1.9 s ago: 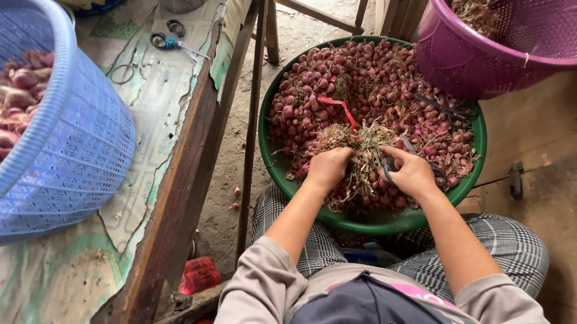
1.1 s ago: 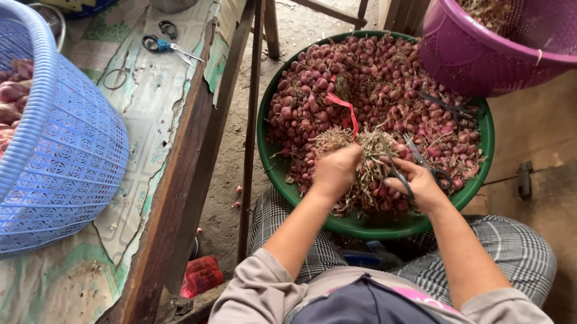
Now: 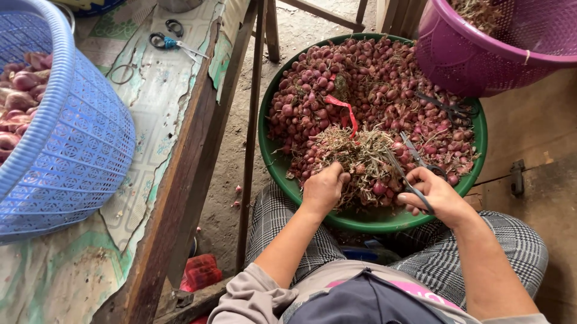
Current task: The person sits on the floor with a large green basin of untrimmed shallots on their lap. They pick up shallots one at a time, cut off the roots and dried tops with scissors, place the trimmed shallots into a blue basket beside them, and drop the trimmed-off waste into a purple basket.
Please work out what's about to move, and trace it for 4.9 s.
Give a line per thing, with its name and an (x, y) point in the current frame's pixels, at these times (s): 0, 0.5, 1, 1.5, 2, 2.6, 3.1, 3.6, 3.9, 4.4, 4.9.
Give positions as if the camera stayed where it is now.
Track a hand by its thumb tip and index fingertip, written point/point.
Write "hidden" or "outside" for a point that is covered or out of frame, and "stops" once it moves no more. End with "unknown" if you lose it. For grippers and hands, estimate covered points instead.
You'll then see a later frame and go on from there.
dark-handled scissors: (408, 184) (390, 206) (394, 190) (395, 186) (384, 184) (401, 186) (339, 159) (314, 126) (351, 148) (386, 159) (398, 159)
shallot bunch tied with red ribbon: (359, 164) (359, 163) (360, 162) (358, 162) (357, 156) (360, 157) (360, 162) (360, 162) (361, 160) (353, 154) (380, 152)
handful of trimmed shallots: hidden hidden (344, 193) hidden hidden hidden (313, 161) hidden hidden hidden hidden
left hand: (348, 175)/(341, 173) (348, 183)/(346, 180) (351, 179)/(351, 180) (359, 165)/(350, 163) (363, 164)/(349, 165) (357, 165)/(358, 160) (321, 160)/(322, 152) (24, 68)/outside (187, 103)/(145, 86) (336, 145)/(330, 120) (370, 154)/(367, 136)
right hand: (400, 196)/(405, 184) (380, 214)/(388, 203) (382, 198)/(392, 189) (392, 197)/(398, 191) (373, 189)/(381, 190) (383, 190)/(390, 176) (325, 170)/(323, 142) (309, 142)/(312, 116) (356, 158)/(357, 127) (367, 153)/(371, 121) (385, 154)/(386, 125)

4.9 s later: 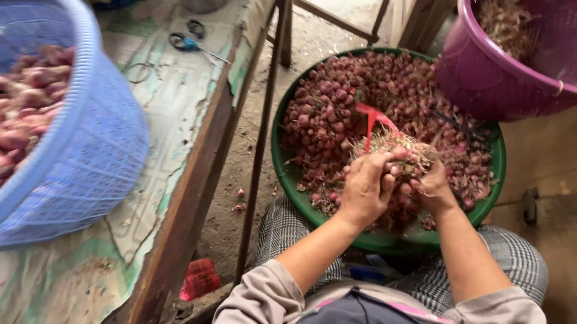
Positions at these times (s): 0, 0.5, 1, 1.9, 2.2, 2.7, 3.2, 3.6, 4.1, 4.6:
dark-handled scissors: (413, 179) (425, 180) (395, 203) (390, 198) (393, 198) (402, 216) (400, 217) (396, 217) (396, 214) (395, 222)
shallot bunch tied with red ribbon: (397, 173) (386, 178) (376, 178) (376, 173) (374, 174) stops
left hand: (386, 173)/(385, 156) (368, 175)/(368, 156) (367, 180)/(363, 174) (369, 181)/(365, 180) (362, 179)/(360, 178) (362, 184)/(358, 166) (359, 190)/(353, 176) (361, 186)/(353, 184) (351, 188)/(350, 185) (364, 204)/(354, 202)
right hand: (399, 173)/(402, 144) (407, 179)/(419, 154) (387, 214)/(389, 207) (384, 210)/(389, 204) (385, 208)/(391, 203) (398, 228)/(401, 221) (396, 229)/(399, 222) (391, 228)/(395, 222) (391, 228)/(393, 217) (392, 237)/(395, 225)

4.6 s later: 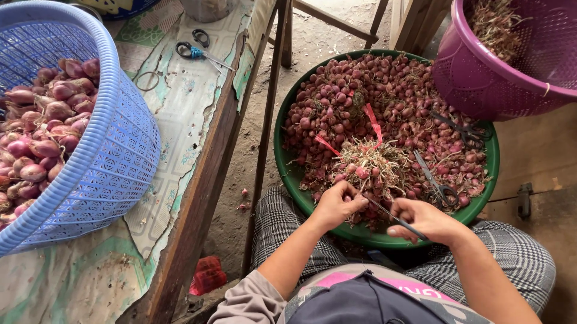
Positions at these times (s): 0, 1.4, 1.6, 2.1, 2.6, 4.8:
dark-handled scissors: (394, 218) (389, 196) (394, 200) (379, 204) (374, 189) (404, 130)
left hand: (364, 201)/(354, 199) (346, 163)/(350, 171) (342, 166)/(343, 165) (362, 186)/(350, 180) (352, 175)/(355, 174) unknown
right hand: (391, 232)/(395, 221) (380, 203)/(382, 200) (386, 208)/(387, 205) (371, 213)/(375, 209) (364, 202)/(363, 184) (379, 148)/(387, 128)

